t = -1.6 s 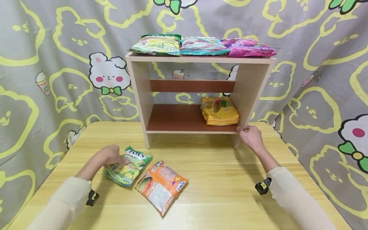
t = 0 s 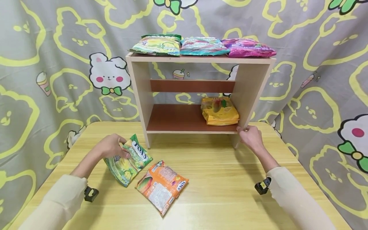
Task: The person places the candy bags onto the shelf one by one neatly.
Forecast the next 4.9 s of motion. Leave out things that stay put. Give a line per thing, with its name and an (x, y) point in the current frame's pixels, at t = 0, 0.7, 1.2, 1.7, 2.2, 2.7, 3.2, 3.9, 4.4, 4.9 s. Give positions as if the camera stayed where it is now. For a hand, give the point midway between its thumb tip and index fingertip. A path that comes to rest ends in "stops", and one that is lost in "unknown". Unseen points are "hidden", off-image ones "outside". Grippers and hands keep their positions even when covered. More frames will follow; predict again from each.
green Fox's candy bag: (128, 161) (131, 158) (142, 149) (165, 132) (174, 126) (179, 123) (182, 122) (183, 121) (182, 119) (186, 117)
left hand: (127, 151) (132, 151) (141, 145) (164, 128) (167, 121) (169, 115) (173, 117) (186, 123) (195, 130) unknown

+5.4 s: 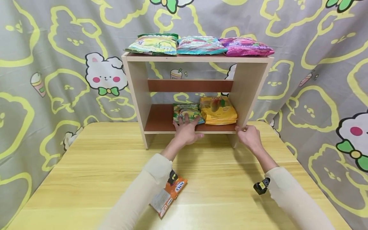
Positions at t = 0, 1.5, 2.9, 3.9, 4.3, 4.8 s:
orange and pink Fox's fruit candy bag: (167, 191) (167, 191) (167, 191) (160, 190) (163, 184) (167, 172)
left hand: (202, 125) (202, 126) (188, 124) (179, 188) (181, 178) (182, 168)

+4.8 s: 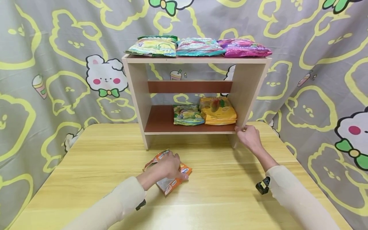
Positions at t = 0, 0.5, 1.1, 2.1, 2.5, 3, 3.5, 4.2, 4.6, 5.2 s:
orange and pink Fox's fruit candy bag: (167, 172) (167, 172) (167, 170) (176, 156) (179, 163) (175, 161) (176, 167) stops
left hand: (183, 168) (180, 173) (176, 173) (173, 156) (176, 153) (170, 150) (169, 155) (167, 152) (159, 153) (165, 169)

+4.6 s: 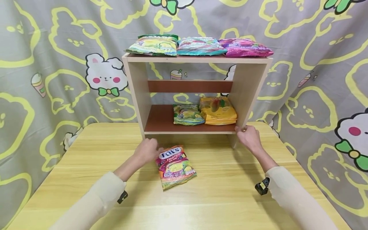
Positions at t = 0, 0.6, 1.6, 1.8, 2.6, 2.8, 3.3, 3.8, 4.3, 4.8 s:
orange and pink Fox's fruit candy bag: (175, 167) (176, 167) (178, 165) (178, 165) (180, 163) (182, 163) (183, 163) (184, 163) (183, 161) (183, 149)
left hand: (159, 153) (165, 169) (169, 161) (168, 163) (172, 158) (176, 157) (179, 156) (180, 157) (182, 154) (181, 141)

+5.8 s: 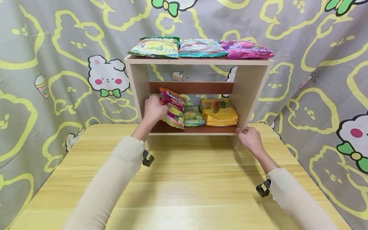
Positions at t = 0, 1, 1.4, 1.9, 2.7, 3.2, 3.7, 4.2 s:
orange and pink Fox's fruit candy bag: (172, 109) (170, 114) (169, 115) (167, 115) (165, 116) stops
left hand: (166, 102) (160, 114) (161, 115) (173, 115) (179, 116) (177, 117) (174, 118) (172, 121)

